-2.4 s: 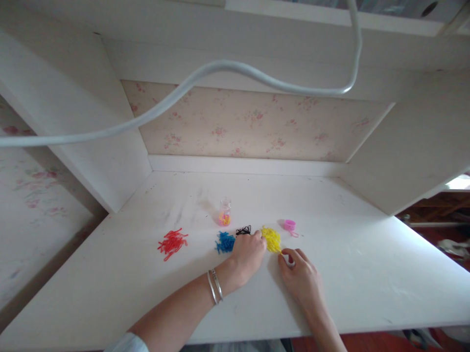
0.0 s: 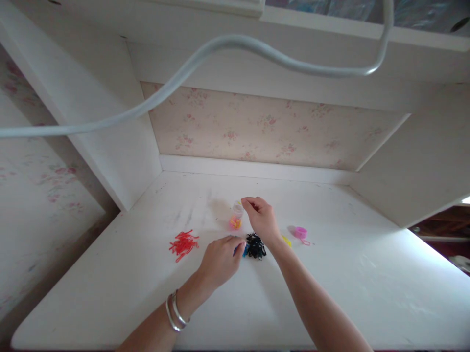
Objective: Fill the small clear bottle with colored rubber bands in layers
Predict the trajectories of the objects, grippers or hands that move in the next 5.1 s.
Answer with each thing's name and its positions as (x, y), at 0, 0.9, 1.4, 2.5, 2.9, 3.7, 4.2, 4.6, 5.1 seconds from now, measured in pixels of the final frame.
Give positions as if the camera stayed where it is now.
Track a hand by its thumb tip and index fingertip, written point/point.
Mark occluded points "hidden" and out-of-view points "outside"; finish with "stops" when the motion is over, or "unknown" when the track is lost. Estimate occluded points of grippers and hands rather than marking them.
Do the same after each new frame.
yellow rubber band: hidden hidden hidden hidden hidden (260, 221) (241, 202) (241, 204) hidden
left hand: (242, 243)/(244, 248) (268, 255)/(266, 259) (281, 260)/(278, 263) (278, 258)/(281, 260) (276, 259)/(280, 256) (256, 224)/(257, 226) (237, 203)/(237, 204) (236, 204)/(236, 205) (236, 213)/(236, 212)
right hand: (245, 201)/(240, 203) (295, 253)/(291, 254) (289, 261)/(286, 258) (293, 257)/(287, 258) (297, 257)/(292, 255) (297, 256)/(292, 255) (297, 256)/(292, 256) (297, 255)/(293, 255) (300, 253)/(296, 254)

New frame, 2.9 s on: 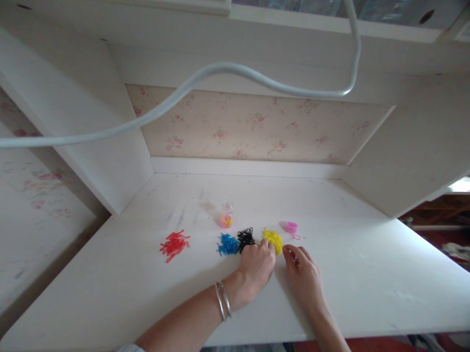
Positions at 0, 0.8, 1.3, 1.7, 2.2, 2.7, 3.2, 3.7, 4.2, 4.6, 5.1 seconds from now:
yellow rubber band: hidden (248, 218) (229, 200) (229, 202) hidden hidden hidden hidden hidden hidden hidden
yellow rubber band: hidden hidden hidden hidden hidden (277, 223) (229, 199) hidden hidden hidden hidden
left hand: (266, 254)/(270, 252) (243, 220)/(245, 222) (224, 201)/(225, 202) (224, 202)/(224, 203) (224, 211)/(225, 210) (235, 236)/(237, 238) (239, 247)/(240, 252) (238, 249)/(240, 255) (241, 249)/(243, 254) (262, 256)/(260, 261) (265, 253)/(269, 253)
right hand: (286, 251)/(282, 250) (286, 250)/(282, 250) (286, 250)/(283, 250) (286, 249)/(283, 250) (289, 247)/(286, 248) (279, 228)/(276, 227) (233, 199)/(231, 201) (231, 199)/(229, 201) (261, 219)/(260, 222) (284, 233)/(281, 234) (281, 237)/(277, 239)

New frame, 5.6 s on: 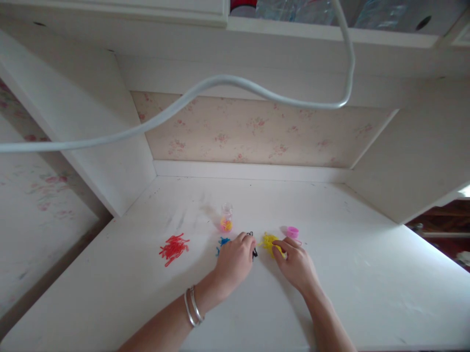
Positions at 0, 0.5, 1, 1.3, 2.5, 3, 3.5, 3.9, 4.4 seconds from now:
yellow rubber band: (258, 244) (232, 205) hidden hidden hidden hidden hidden hidden hidden
yellow rubber band: hidden hidden hidden hidden (255, 227) (229, 202) (229, 205) (227, 204) hidden
left hand: (253, 244)/(255, 247) (226, 210)/(229, 210) (222, 206)/(224, 207) (223, 210)/(224, 210) (235, 241)/(239, 242) stops
right hand: (275, 246)/(271, 245) (272, 250)/(268, 253) (270, 250)/(268, 251) (272, 250)/(269, 252) (259, 226)/(257, 226) (231, 200)/(230, 200) (232, 201)/(231, 201) (229, 199)/(227, 200) (238, 202)/(235, 204)

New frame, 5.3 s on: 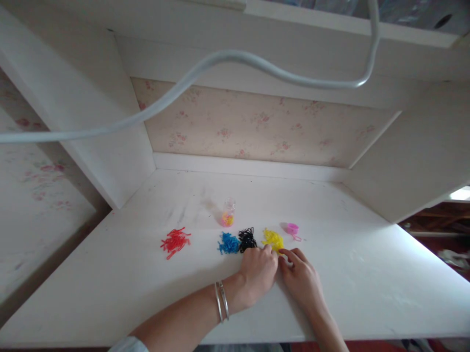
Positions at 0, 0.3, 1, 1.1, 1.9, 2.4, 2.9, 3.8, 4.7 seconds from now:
yellow rubber band: hidden hidden hidden hidden hidden (266, 219) (231, 199) hidden hidden
left hand: (273, 261)/(273, 260) (267, 254)/(268, 258) (228, 200)/(229, 202) (228, 201)/(229, 204) (220, 235)/(222, 239) (219, 237)/(222, 240) (219, 238)/(221, 244) (235, 244)/(236, 249) (259, 244)/(264, 244)
right hand: (282, 256)/(277, 252) (282, 255)/(278, 251) (281, 253)/(278, 251) (280, 254)/(277, 251) (287, 251)/(284, 250) (273, 224)/(269, 225) (237, 199)/(235, 200) (283, 238)/(280, 240) (278, 252)/(274, 251)

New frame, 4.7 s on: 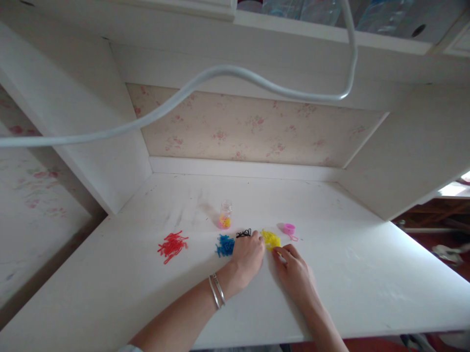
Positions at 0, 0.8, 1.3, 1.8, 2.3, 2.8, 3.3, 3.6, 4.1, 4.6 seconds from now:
yellow rubber band: hidden hidden (247, 218) (229, 202) hidden hidden hidden hidden hidden hidden
left hand: (257, 246)/(261, 245) (266, 240)/(265, 241) (244, 218)/(245, 217) (224, 200)/(226, 199) (216, 216)/(220, 217) (222, 238)/(226, 242) (222, 238)/(225, 244) (237, 247)/(238, 251) (262, 247)/(260, 249) (258, 243)/(261, 243)
right hand: (276, 252)/(272, 251) (285, 248)/(281, 246) (284, 249)/(280, 246) (283, 248)/(280, 246) (271, 239)/(267, 238) (232, 201)/(229, 201) (250, 208)/(246, 209) (273, 239)/(270, 238) (274, 251)/(271, 249) (278, 249)/(274, 248)

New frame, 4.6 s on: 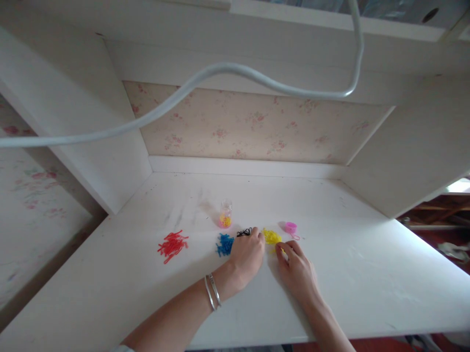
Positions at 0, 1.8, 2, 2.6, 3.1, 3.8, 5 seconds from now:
left hand: (258, 242)/(261, 242) (212, 231)/(216, 235) (212, 232)/(216, 236) (212, 233)/(216, 238) (247, 249)/(245, 250) (268, 249)/(270, 252) (220, 203)/(222, 204)

